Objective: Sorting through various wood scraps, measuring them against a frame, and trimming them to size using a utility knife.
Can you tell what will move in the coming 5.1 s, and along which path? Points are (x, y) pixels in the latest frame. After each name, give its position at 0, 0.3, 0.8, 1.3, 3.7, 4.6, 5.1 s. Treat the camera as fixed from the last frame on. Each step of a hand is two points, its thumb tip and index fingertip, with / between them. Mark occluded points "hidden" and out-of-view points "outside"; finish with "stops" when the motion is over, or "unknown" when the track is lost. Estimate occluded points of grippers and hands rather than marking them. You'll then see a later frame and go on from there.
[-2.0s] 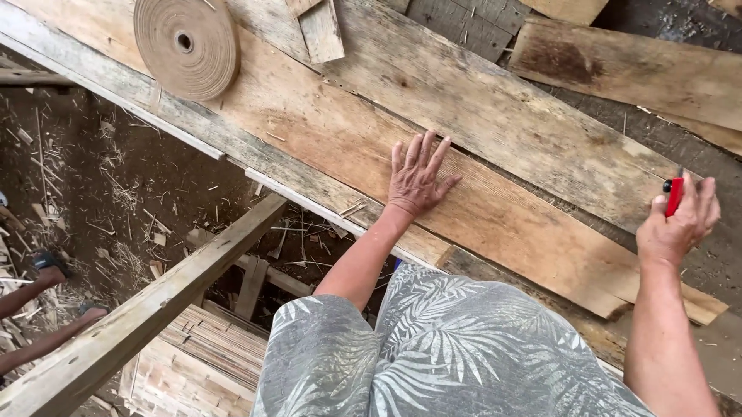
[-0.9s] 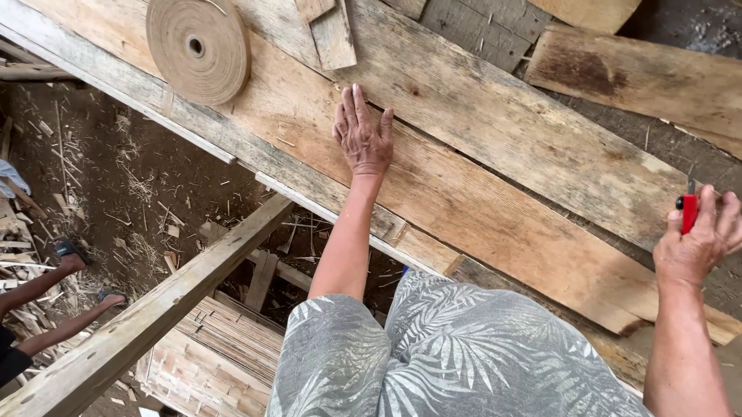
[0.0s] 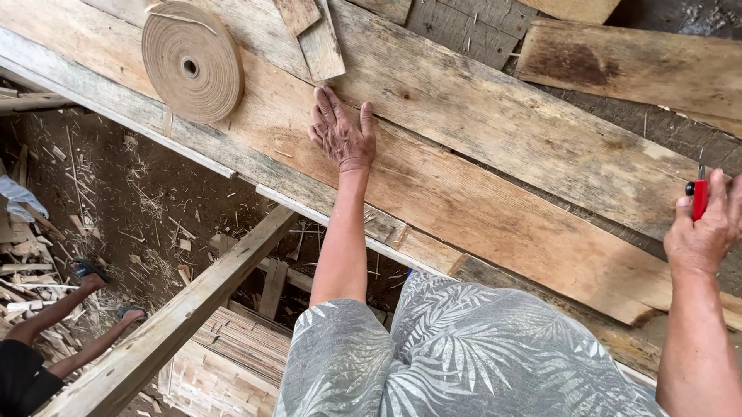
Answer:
red utility knife: (699, 196) (696, 195) (697, 215) (655, 319) hidden outside outside
left hand: (368, 105)/(324, 89) (382, 117)/(352, 93) (470, 171)/(459, 134) (487, 186)/(484, 143) outside outside outside
right hand: (688, 198)/(718, 171) (683, 198)/(716, 166) (685, 220)/(729, 195) (641, 315)/(679, 310) unknown

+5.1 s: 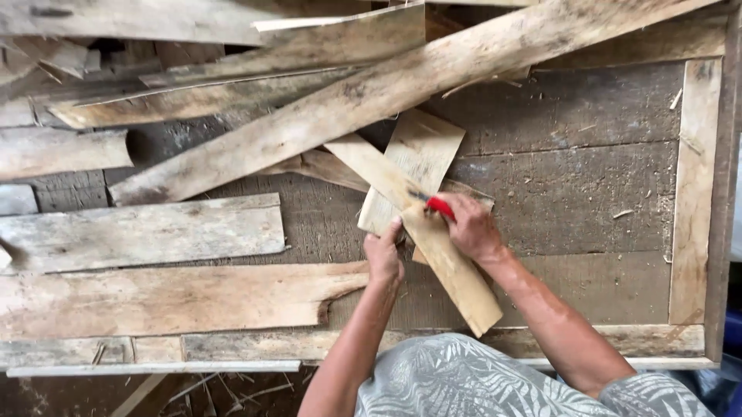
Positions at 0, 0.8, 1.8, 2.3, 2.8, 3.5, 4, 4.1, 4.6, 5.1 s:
red utility knife: (437, 205) (482, 68) (503, 43) outside outside (466, 200) (432, 278) (420, 295) (451, 317) (465, 324)
long wide knotted veneer sheet: hidden outside outside outside outside (387, 210) (365, 285) (355, 291) (349, 313) (340, 317)
pale rectangular veneer piece: (412, 171) (341, 170) (325, 171) (323, 168) (320, 188) (321, 197) (322, 203) stops
bunch of short veneer scraps: (441, 249) (354, 241) stops
left hand: (401, 219)/(391, 226) (297, 197)/(264, 186) (367, 179)/(341, 159) (360, 183)/(335, 161) (364, 184)/(342, 172) (398, 219)/(378, 201) (366, 318)/(346, 274) (336, 327)/(333, 309) (324, 317)/(319, 324) (317, 309)/(319, 313)
right hand: (435, 216)/(433, 202) (464, 77)/(470, 61) (473, 59)/(480, 57) outside outside (435, 211)/(438, 204) (404, 285)/(406, 279) (396, 301)/(398, 296) (426, 324)/(433, 320) (458, 328)/(465, 312)

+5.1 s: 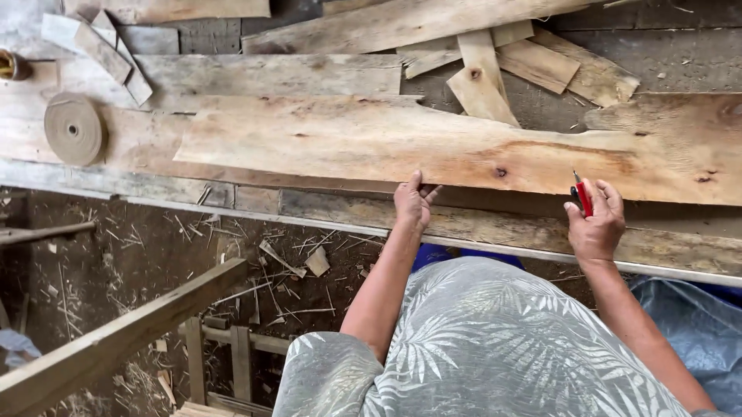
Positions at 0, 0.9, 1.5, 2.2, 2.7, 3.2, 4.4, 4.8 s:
red utility knife: (583, 197) (648, 140) (620, 164) (601, 161) (660, 135) (664, 125) (495, 90) (542, 181)
long wide knotted veneer sheet: (464, 148) (482, 117) (426, 132) (456, 131) (475, 119) (453, 74) (202, 27) (131, 79)
bunch of short veneer scraps: (485, 95) (485, 95) (485, 95) (485, 95) (485, 95) (485, 95) (489, 132) (520, 205)
left hand: (418, 171)/(418, 178) (417, 160)/(422, 165) (368, 158)/(369, 164) (395, 162)/(396, 165) (282, 148)/(300, 152) (294, 122)/(293, 121) (134, 234)/(132, 218) (108, 268)/(109, 263)
right hand: (572, 203)/(587, 182) (628, 151)/(654, 129) (602, 171)/(616, 159) (587, 165)/(606, 145) (639, 125)/(649, 122) (649, 105)/(659, 97) (484, 123)/(491, 118) (530, 215)/(540, 201)

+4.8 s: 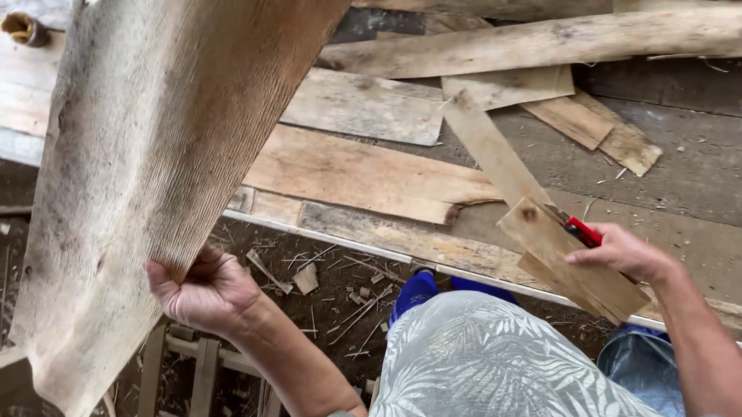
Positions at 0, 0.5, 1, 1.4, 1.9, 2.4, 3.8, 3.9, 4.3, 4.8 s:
red utility knife: (579, 229) (426, 120) (601, 169) (586, 120) (663, 79) outside (573, 191) (568, 190) (618, 176) (690, 188)
long wide knotted veneer sheet: (203, 70) (289, 49) (500, 68) outside outside outside outside outside outside (563, 65)
pale rectangular veneer piece: (508, 83) (508, 83) (508, 83) (508, 83) (508, 83) (508, 83) (542, 161) (540, 159) (557, 163) hidden
bunch of short veneer scraps: (556, 249) (357, 145) stops
narrow brown veneer strips: (580, 122) (580, 122) (580, 122) (560, 127) (630, 116) (715, 130) (495, 10) stops
left hand: (151, 262)/(151, 257) (185, 250)/(182, 231) (305, 174)/(310, 166) (304, 161)/(305, 142) (285, 154)/(287, 139) (272, 151)/(269, 129) (322, 122)/(328, 118) (328, 121)/(332, 110) (326, 128)/(327, 118) (423, 128)/(435, 115)
right hand: (565, 260)/(573, 248) (410, 154)/(412, 135) (589, 177)/(593, 174) (569, 142)/(610, 116) (651, 120)/(660, 109) outside (566, 200)/(607, 173) (563, 200)/(603, 175) (596, 191)/(597, 189) (649, 176)/(643, 172)

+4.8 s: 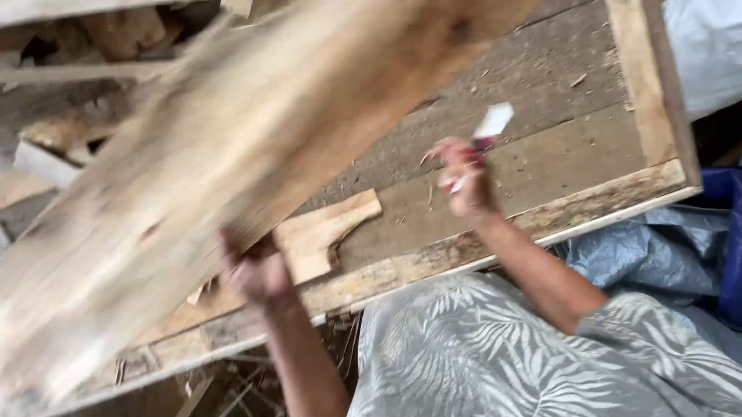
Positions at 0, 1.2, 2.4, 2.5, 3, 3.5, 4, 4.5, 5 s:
red utility knife: (479, 146) (532, 133) (406, 108) (405, 105) (409, 108) (410, 115) (423, 141) (449, 188) (419, 109)
long wide knotted veneer sheet: (307, 104) (444, 124) (440, 125) (434, 119) stops
left hand: (218, 243)/(220, 226) (412, 145)/(392, 119) (409, 144)/(388, 117) (407, 143)/(384, 115) (413, 138)/(389, 110) stops
right hand: (444, 153)/(440, 148) (515, 136)/(526, 136) (419, 131)/(412, 97) (419, 131)/(413, 98) (417, 130)/(414, 98) (426, 140)/(418, 106) (438, 164)/(431, 132) (458, 209)/(453, 179) (428, 124)/(421, 96)

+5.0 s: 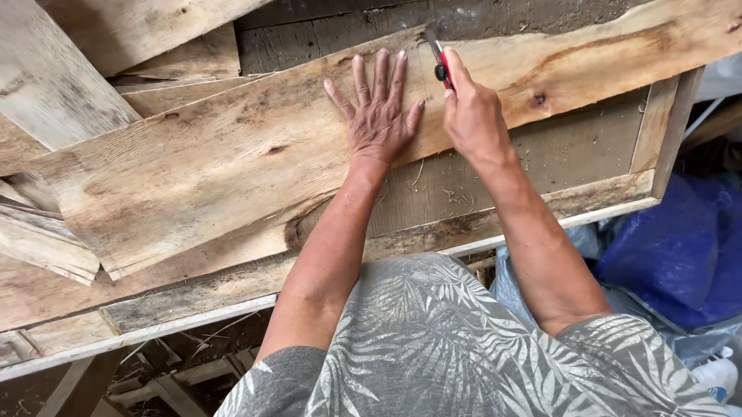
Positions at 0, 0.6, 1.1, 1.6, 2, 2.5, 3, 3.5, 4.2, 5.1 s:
red utility knife: (444, 68) (427, 73) (438, 122) (466, 178) (435, 61) (428, 66) (436, 113) (445, 162) (603, 116) (681, 176)
long wide knotted veneer sheet: (464, 87) (457, 88) (462, 95) (458, 96) (460, 94) (450, 94) (458, 94) (461, 97) (459, 89) (467, 94)
right hand: (449, 91)/(452, 51) (443, 105)/(438, 56) (449, 154)/(450, 114) (469, 198)/(470, 161) (443, 85)/(446, 41) (440, 96)/(437, 51) (446, 146)/(447, 106) (458, 192)/(456, 155) (589, 101)/(607, 107) (655, 142)/(640, 155)

